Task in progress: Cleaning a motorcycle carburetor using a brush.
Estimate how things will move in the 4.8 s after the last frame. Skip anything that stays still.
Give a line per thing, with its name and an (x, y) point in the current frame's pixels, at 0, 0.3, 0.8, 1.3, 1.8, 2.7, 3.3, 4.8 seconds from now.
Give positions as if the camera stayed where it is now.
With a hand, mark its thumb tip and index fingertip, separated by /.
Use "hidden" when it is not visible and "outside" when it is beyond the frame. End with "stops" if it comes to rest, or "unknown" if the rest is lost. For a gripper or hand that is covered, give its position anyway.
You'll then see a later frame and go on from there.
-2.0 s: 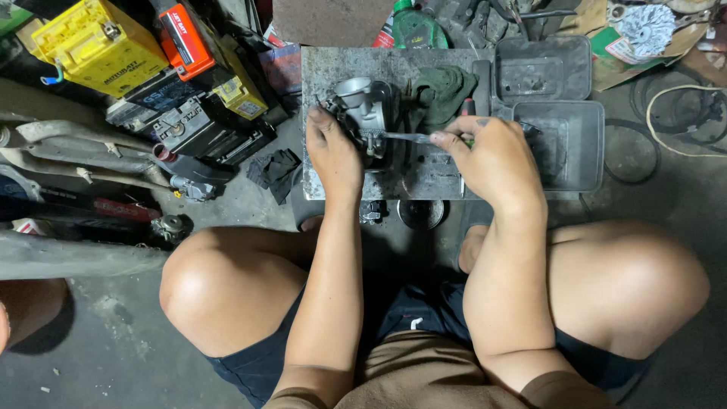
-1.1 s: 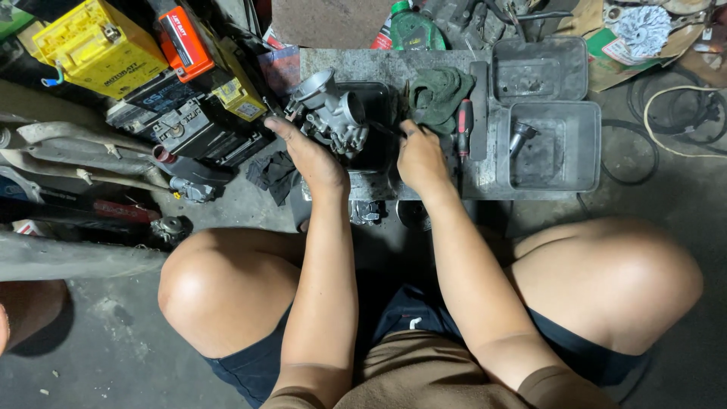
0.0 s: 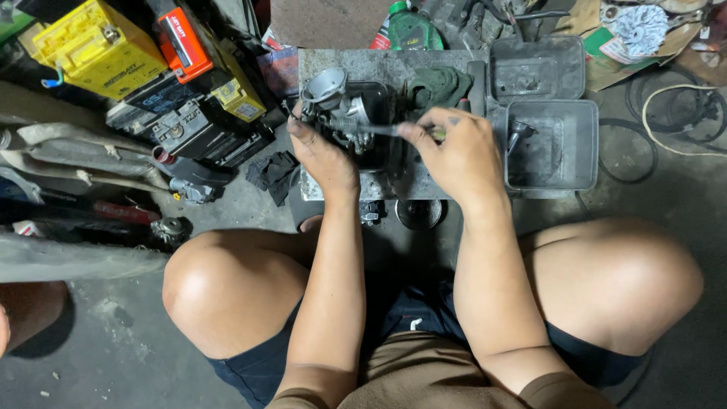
green-handled toothbrush: (389, 130) (403, 132) (427, 129) (422, 127) (416, 124) (434, 124) (438, 117) (420, 118)
left hand: (292, 121)/(312, 92) (297, 129)/(321, 94) (293, 118)/(311, 83) (293, 114)/(307, 82) (292, 115)/(303, 81) (254, 90)/(303, 69) (274, 107)/(327, 102) (286, 97)/(297, 80)
right hand: (401, 124)/(414, 135) (424, 126)/(433, 143) (448, 123)/(457, 141) (437, 123)/(447, 125) (437, 118)/(448, 129) (448, 113)/(460, 132) (458, 110)/(470, 128) (431, 113)/(446, 116)

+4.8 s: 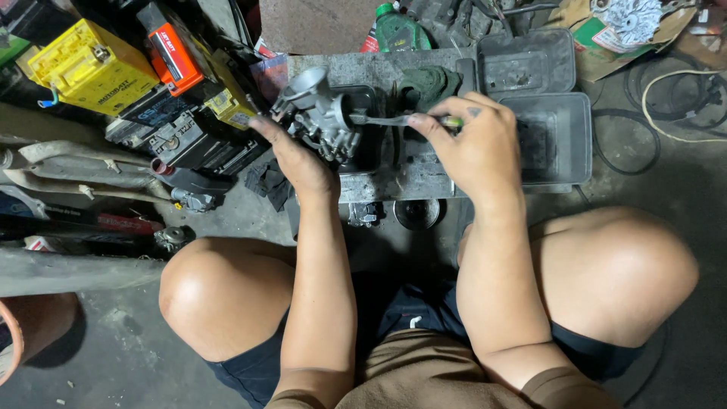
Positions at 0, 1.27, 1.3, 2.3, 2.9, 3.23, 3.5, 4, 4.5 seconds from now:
silver motorcycle carburetor: (319, 116) (313, 113) (312, 114) (320, 116) (321, 117) (319, 116) (311, 115) (301, 115) (308, 115)
green-handled toothbrush: (402, 120) (414, 115) (410, 119) (431, 98) (385, 138) (390, 129) (399, 97) (402, 112) (401, 110)
left hand: (264, 108)/(279, 89) (260, 119)/(278, 81) (259, 119)/(279, 81) (258, 92)/(295, 78) (257, 101)/(295, 80) (253, 97)/(287, 82) (241, 111)/(285, 87) (243, 112)/(254, 90) (251, 125)/(272, 86)
right hand: (412, 115)/(428, 117) (432, 113)/(445, 118) (429, 115)/(442, 119) (446, 99)/(460, 109) (393, 156)/(396, 134) (398, 134)/(403, 124) (418, 99)/(416, 121) (424, 111)/(427, 124) (421, 105)/(428, 107)

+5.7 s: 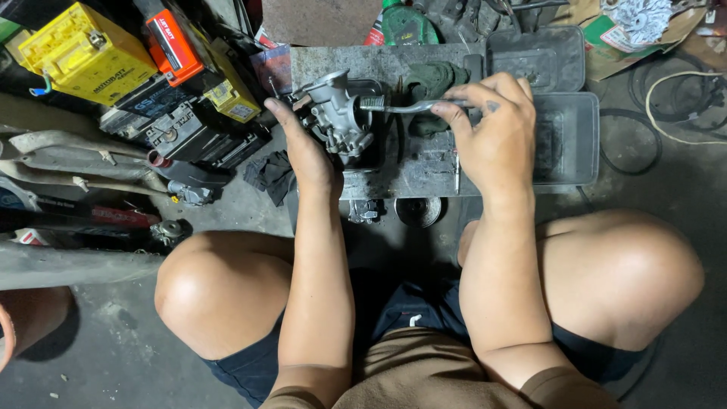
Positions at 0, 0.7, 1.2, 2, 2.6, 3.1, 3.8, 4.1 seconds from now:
silver motorcycle carburetor: (335, 115) (345, 116) (347, 117) (326, 116) (317, 116) (312, 113) stops
green-handled toothbrush: (418, 107) (421, 111) (431, 99) (425, 127) (406, 136) (403, 136) (417, 129) (410, 135)
left hand: (267, 106)/(316, 86) (286, 98)/(312, 93) (295, 96)/(307, 91) (256, 82)/(298, 71) (249, 110)/(296, 86) (252, 118)/(277, 81) (268, 134)/(275, 93) (268, 141)/(282, 101)
right hand: (435, 101)/(447, 97) (433, 105)/(445, 96) (452, 99)/(459, 102) (448, 119)/(448, 124) (428, 127)/(429, 132) (421, 131)/(425, 133) (439, 126)/(442, 129) (429, 130)/(432, 131)

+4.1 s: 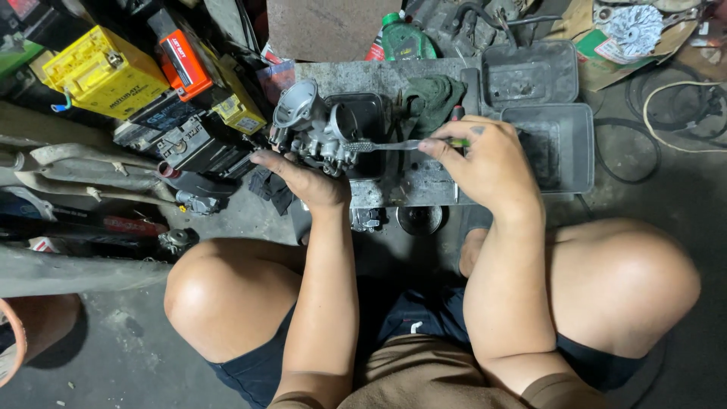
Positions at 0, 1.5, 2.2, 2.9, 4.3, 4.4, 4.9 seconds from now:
silver motorcycle carburetor: (312, 126) (298, 128) (322, 107) (368, 84) (354, 108) stops
green-handled toothbrush: (407, 145) (413, 79) (396, 90) (366, 112) (351, 158) (354, 156) (347, 165)
left hand: (272, 151)/(285, 114) (220, 108)/(322, 58) (249, 107)/(291, 61) (293, 76)/(355, 94) (308, 99)/(352, 100) (318, 96)/(369, 94) (304, 92)/(361, 96)
right hand: (424, 140)/(427, 141) (450, 97)/(441, 105) (371, 123)/(384, 99) (382, 114)/(402, 74) (368, 129)/(375, 89) (371, 128)/(378, 88) (361, 137)/(362, 98)

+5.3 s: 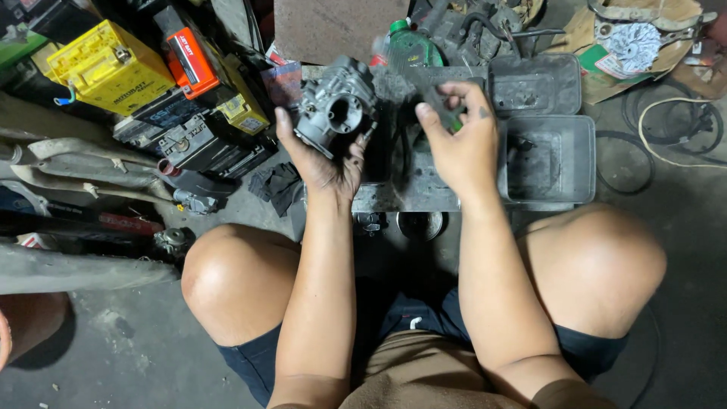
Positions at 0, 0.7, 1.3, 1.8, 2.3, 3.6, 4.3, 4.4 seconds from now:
silver motorcycle carburetor: (335, 107) (323, 104) (318, 104) (320, 106) (316, 110) stops
green-handled toothbrush: (426, 91) (382, 142) (399, 131) (389, 129) (391, 131) (398, 134) (409, 124) (419, 118)
left hand: (276, 108)/(328, 101) (260, 112)/(312, 94) (255, 112)/(300, 90) (284, 103)/(306, 87) (287, 119)/(288, 109) (281, 126)/(274, 101) (283, 123)/(282, 101) (279, 122)/(285, 100)
right hand: (421, 107)/(443, 92) (398, 151)/(401, 146) (410, 132)/(417, 139) (407, 133)/(416, 146) (409, 131)/(418, 140) (417, 135)/(422, 147) (425, 124)/(438, 123) (433, 123)/(447, 122)

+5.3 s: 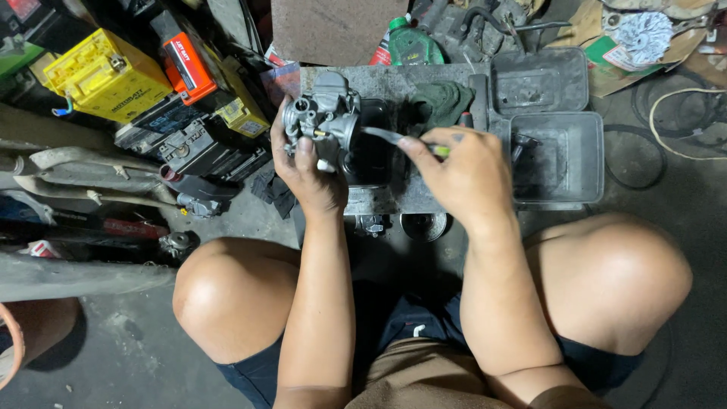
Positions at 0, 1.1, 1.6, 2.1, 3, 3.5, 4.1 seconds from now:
silver motorcycle carburetor: (323, 117) (323, 117) (312, 116) (303, 117) (310, 116) (345, 127) (354, 132)
green-handled toothbrush: (393, 137) (390, 144) (400, 141) (400, 138) (433, 119) (435, 132) (431, 140)
left hand: (307, 135)/(285, 99) (310, 136)/(282, 101) (288, 130)/(274, 103) (264, 131)/(289, 110) (279, 132)/(271, 98) (321, 140)/(297, 90) (341, 152)/(320, 94)
right hand: (407, 137)/(416, 148) (409, 149)/(416, 165) (426, 143)/(427, 151) (421, 139)/(427, 143) (450, 124)/(457, 128) (455, 131)/(459, 134) (451, 135)/(457, 139)

